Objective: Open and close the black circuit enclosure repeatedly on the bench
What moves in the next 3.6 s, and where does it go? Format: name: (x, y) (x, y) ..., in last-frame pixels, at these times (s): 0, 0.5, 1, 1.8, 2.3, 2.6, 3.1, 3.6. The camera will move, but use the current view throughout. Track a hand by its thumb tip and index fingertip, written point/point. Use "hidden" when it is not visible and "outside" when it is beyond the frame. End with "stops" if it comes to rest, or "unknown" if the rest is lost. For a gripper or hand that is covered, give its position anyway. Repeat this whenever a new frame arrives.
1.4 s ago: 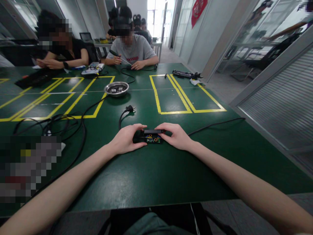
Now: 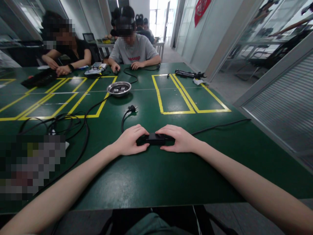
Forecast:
black enclosure top cover: (156, 136) (156, 137) (156, 139) (153, 136) (154, 136) (153, 138) (174, 112) (213, 104)
black enclosure bottom shell: (156, 142) (157, 143) (156, 144) (154, 141) (154, 140) (154, 142) (173, 116) (212, 107)
left hand: (148, 144)/(148, 138) (149, 143)/(150, 138) (154, 146)/(152, 138) (153, 137)/(149, 142) (153, 143)/(150, 136) (154, 143)/(151, 138) (147, 136)/(151, 128) (148, 140)/(151, 137)
right hand: (161, 146)/(156, 136) (161, 143)/(154, 135) (156, 147)/(154, 138) (159, 141)/(152, 135) (157, 142)/(155, 135) (157, 144)/(151, 135) (172, 119)/(171, 108) (208, 106)/(215, 100)

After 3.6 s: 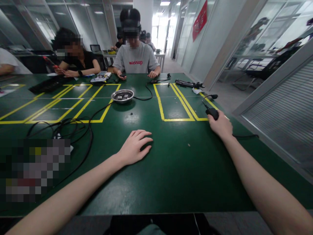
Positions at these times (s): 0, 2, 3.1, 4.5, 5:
black enclosure top cover: (213, 112) (214, 113) hidden (155, 136) (154, 135)
black enclosure bottom shell: (212, 116) (206, 117) hidden (160, 155) (157, 154)
circuit board with black power cord: hidden (207, 117) hidden (157, 145) (157, 144)
right hand: (207, 114)/(214, 109) (217, 116)/(219, 114) unknown

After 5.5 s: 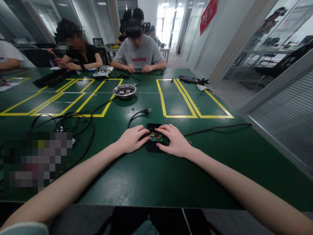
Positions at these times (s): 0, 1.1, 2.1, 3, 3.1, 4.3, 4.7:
circuit board with black power cord: (156, 137) (156, 137) (157, 147) (157, 150) (157, 149) (157, 142) (157, 142)
left hand: (149, 137)/(149, 134) (144, 129)/(140, 135) (146, 139)/(140, 145) (147, 139)/(140, 145) (148, 139)/(140, 146) (151, 140)/(150, 130) (152, 149)/(151, 138)
right hand: (158, 144)/(153, 131) (169, 132)/(175, 139) (168, 141)/(177, 147) (169, 146)/(172, 151) (169, 146)/(170, 150) (166, 134)/(157, 131) (164, 136)/(162, 138)

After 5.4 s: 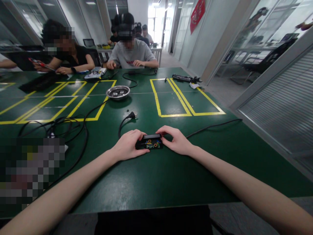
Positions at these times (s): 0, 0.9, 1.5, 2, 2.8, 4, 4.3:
black enclosure top cover: (152, 136) (154, 141) (154, 141) (155, 144) (151, 140) (155, 140) (151, 140)
left hand: (148, 151)/(142, 142) (147, 149)/(146, 144) (150, 147)/(150, 140) (154, 150)/(149, 143) (150, 140)/(148, 145) (152, 144)/(151, 140) (150, 143)/(152, 133)
right hand: (161, 138)/(156, 136) (164, 144)/(159, 143) (157, 148)/(148, 138) (153, 150)/(152, 143) (155, 146)/(150, 140) (152, 150)/(149, 137) (155, 145)/(148, 134)

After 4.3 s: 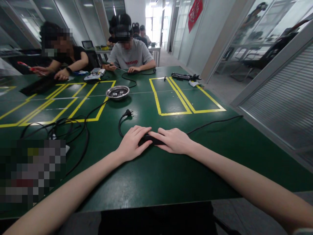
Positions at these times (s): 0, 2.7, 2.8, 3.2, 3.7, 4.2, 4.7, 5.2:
black enclosure top cover: (152, 138) hidden (206, 104) (205, 104) (204, 105) (202, 105) (163, 119) (152, 130)
black enclosure bottom shell: (152, 143) hidden (206, 108) (202, 109) (198, 110) (194, 111) (162, 132) (148, 150)
circuit board with black power cord: hidden hidden hidden hidden hidden (196, 114) (168, 136) (162, 150)
left hand: (151, 141)/(153, 131) (149, 146)/(154, 143) (149, 146)/(154, 143) (149, 146)/(154, 144) (150, 146)/(154, 145) (149, 146)/(153, 145) (150, 146)/(153, 140) (153, 159)/(150, 144)

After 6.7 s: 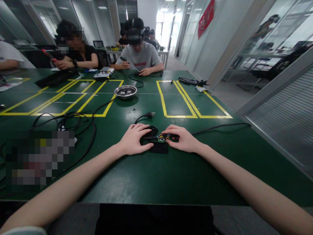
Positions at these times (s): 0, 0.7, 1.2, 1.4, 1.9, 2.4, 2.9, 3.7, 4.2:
circuit board with black power cord: (165, 138) (155, 141) (155, 139) (155, 139) (155, 138) (155, 137) (156, 145) stops
left hand: (152, 145)/(153, 132) (152, 146)/(156, 137) (148, 138)/(147, 137) (147, 138)/(146, 137) (147, 136)/(146, 138) (145, 130)/(136, 140) (145, 135)/(134, 145) (146, 140)/(138, 147) (146, 137)/(140, 144)
right hand: (166, 140)/(161, 136) (162, 146)/(155, 142) (158, 143)/(152, 138) (159, 144)/(152, 136) (164, 135)/(162, 133) (172, 130)/(179, 139) (174, 134)/(182, 143) (166, 141)/(173, 148) (162, 138)/(165, 142)

